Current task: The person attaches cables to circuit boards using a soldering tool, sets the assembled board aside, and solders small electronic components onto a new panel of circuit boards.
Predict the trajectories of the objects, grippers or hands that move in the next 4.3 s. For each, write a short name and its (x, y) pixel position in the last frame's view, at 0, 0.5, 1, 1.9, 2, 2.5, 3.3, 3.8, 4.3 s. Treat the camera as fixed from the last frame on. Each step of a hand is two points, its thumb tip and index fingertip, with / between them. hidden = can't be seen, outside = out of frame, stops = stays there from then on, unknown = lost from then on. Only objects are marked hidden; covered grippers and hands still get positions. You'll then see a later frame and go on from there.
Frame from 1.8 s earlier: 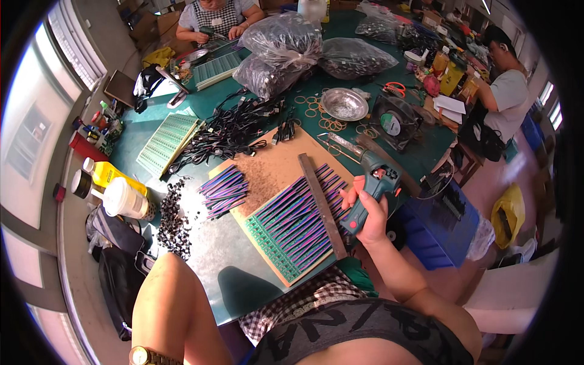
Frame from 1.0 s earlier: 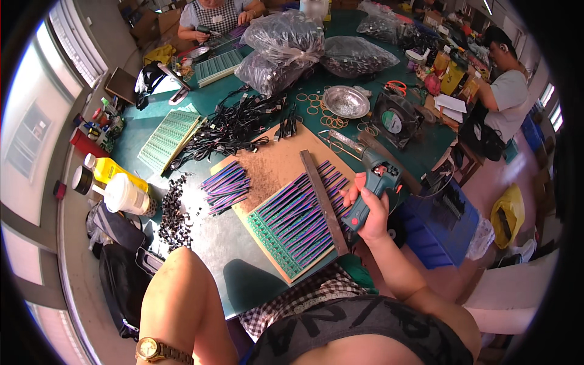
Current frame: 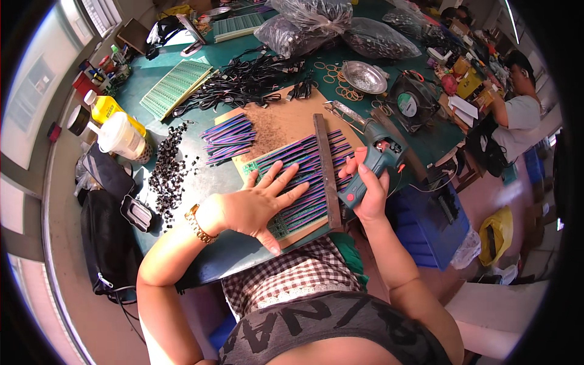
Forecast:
teal soldering gun: (380, 146) (374, 154) (386, 159) (402, 198) (399, 204) (367, 244) (343, 259) (359, 282) (357, 288)
green circuit board panel with colored wires: (299, 185) (287, 198) (283, 203) stops
rusty flat metal bar: (328, 171) (319, 181) stops
small black electronic component: hidden hidden hidden (202, 196) (223, 223) (240, 236) (266, 254) stops
left hand: (275, 258)/(309, 184) (268, 250)/(285, 200) (197, 161)/(195, 159) (197, 204)/(200, 198) (216, 227)/(219, 220) (246, 255)/(252, 248) (260, 265)/(262, 256) stops
right hand: (361, 166)/(360, 151) (357, 175)/(354, 158) (371, 178)/(364, 157) (384, 227)/(381, 196) (376, 236)/(376, 203) (343, 275)/(343, 252) (329, 287)/(324, 271) (342, 303)/(340, 294) (343, 307)/(339, 298)

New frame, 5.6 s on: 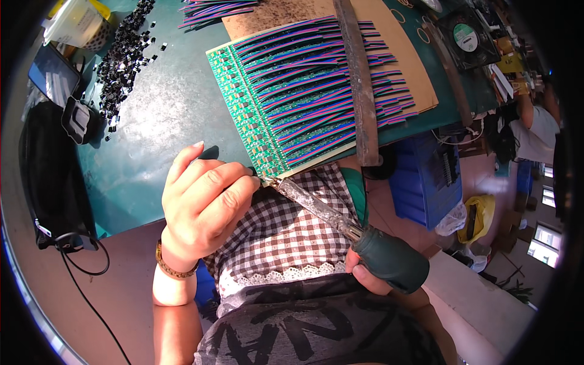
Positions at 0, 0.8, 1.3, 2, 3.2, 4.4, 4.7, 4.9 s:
teal soldering gun: (372, 246) (404, 218) (403, 204) (389, 201) (372, 233) (368, 239) stops
small black electronic component: hidden hidden hidden (250, 146) (246, 159) stops
left hand: (243, 190)/(252, 181) (163, 55)/(163, 37) (155, 57)/(162, 47) (234, 159)/(237, 148) (235, 178)/(245, 170) (239, 183)/(246, 168) stops
right hand: (350, 270)/(350, 257) (369, 254)/(373, 221) (372, 239)/(377, 209) (357, 239)/(359, 210) (348, 259)/(345, 242) (344, 259)/(341, 259) (343, 247)/(341, 248) (346, 243)/(345, 244)

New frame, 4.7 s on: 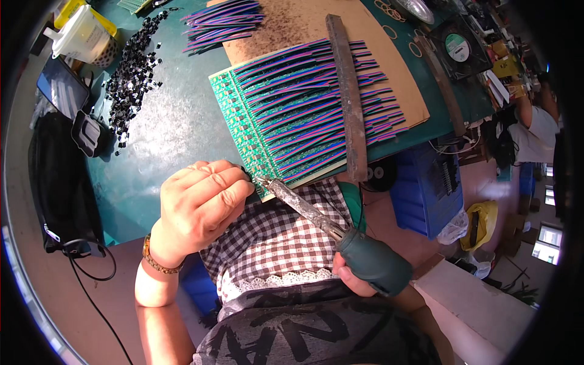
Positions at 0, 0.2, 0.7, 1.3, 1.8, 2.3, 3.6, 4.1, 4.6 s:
teal soldering gun: (356, 248) (360, 248) (359, 253) (361, 251) (382, 248) (396, 232) (369, 243) (353, 242) (374, 245)
small black electronic component: hidden hidden hidden hidden hidden (162, 61) (247, 170) stops
left hand: (240, 198)/(247, 184) (241, 198)/(247, 184) (241, 199)/(247, 187) (241, 199)/(245, 186) (242, 197)/(247, 185) (149, 85)/(156, 66) (235, 188)/(243, 176) stops
right hand: (339, 257)/(337, 258) (342, 253)/(341, 254) (344, 267)/(340, 266) (343, 266)/(340, 262) (352, 264)/(345, 256) (365, 251)/(362, 245) (343, 263)/(340, 248) (339, 251)/(335, 251) (350, 246)/(347, 248)

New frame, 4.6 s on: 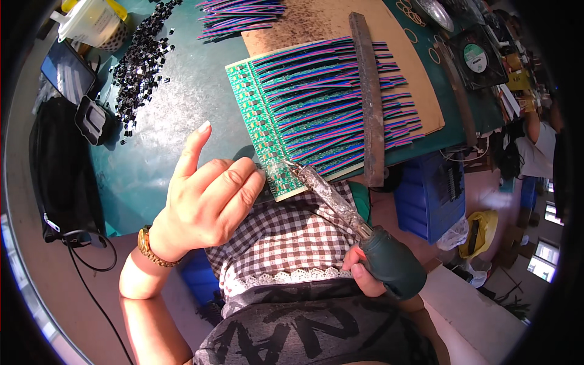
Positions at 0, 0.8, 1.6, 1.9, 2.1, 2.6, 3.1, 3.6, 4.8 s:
teal soldering gun: (380, 248) (394, 239) (385, 235) (373, 238) (367, 238) (359, 240) (370, 243) (386, 239) (390, 231)
small black electronic component: hidden hidden (255, 151) (256, 153) (257, 154) (256, 157) (257, 156) (257, 156) (254, 163)
left hand: (247, 186)/(256, 173) (160, 91)/(166, 82) (243, 172)/(255, 158) (242, 171)/(255, 160) (243, 171)/(254, 160) (241, 168)/(255, 161) (242, 170)/(255, 161) (242, 170)/(254, 162) (152, 100)/(159, 86)
right hand: (356, 247)/(353, 249) (357, 255)/(358, 244) (358, 252)/(360, 236) (349, 246)/(347, 237) (341, 262)/(340, 254) (336, 263)/(336, 265) (344, 266)/(341, 261) (349, 263)/(356, 241) (350, 251)/(356, 246)

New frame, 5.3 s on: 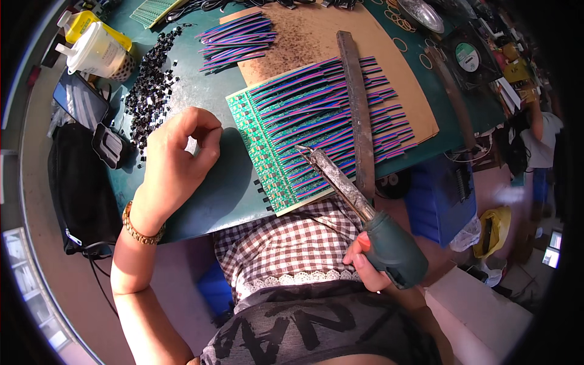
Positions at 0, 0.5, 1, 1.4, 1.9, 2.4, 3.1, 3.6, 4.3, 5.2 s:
teal soldering gun: (386, 235) (377, 233) (368, 235) (362, 241) (352, 244) (354, 247) (363, 247) (369, 244) (367, 243) (361, 239)
small black electronic component: (221, 128) (249, 154) (256, 165) (256, 166) (256, 167) (255, 166) (255, 166) (254, 172) stops
left hand: (211, 134)/(209, 127) (236, 160)/(241, 153) (243, 174)/(250, 169) (246, 179)/(253, 172) (245, 180)/(252, 172) (246, 181)/(251, 173) (243, 177)/(251, 169) (176, 84)/(177, 77) (171, 86)/(171, 80) (178, 83)/(180, 79)
right hand: (356, 256)/(357, 233) (347, 255)/(347, 237) (344, 254)/(345, 248) (340, 258)/(338, 242) (336, 262)/(328, 244) (337, 263)/(335, 260) (341, 254)/(341, 253) (348, 246)/(345, 245) (345, 252)/(345, 251) (339, 250)/(339, 248)

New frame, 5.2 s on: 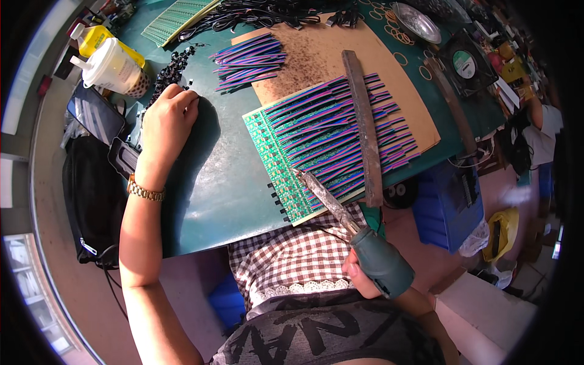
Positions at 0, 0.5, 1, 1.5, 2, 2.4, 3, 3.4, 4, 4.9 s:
teal soldering gun: (370, 246) (378, 244) (377, 243) (377, 238) (381, 232) (384, 229) (384, 238) (362, 246) (360, 249) (377, 249)
small black electronic component: hidden (210, 136) (217, 130) (224, 124) (238, 135) (265, 143) (269, 171) stops
left hand: (194, 102)/(195, 97) (189, 102)/(195, 93) (203, 143)/(212, 133) (212, 129)/(217, 114) (238, 141)/(235, 135) (259, 153)/(266, 141) (259, 179)/(266, 175) (257, 187)/(264, 179) stops
right hand: (349, 258)/(350, 256) (355, 263)/(354, 258) (356, 260)/(355, 258) (355, 255)/(357, 258) (357, 253)/(358, 242) (359, 253)/(359, 233) (358, 257)/(356, 242) (347, 269)/(341, 260) (344, 269)/(337, 262) (352, 266)/(350, 264)

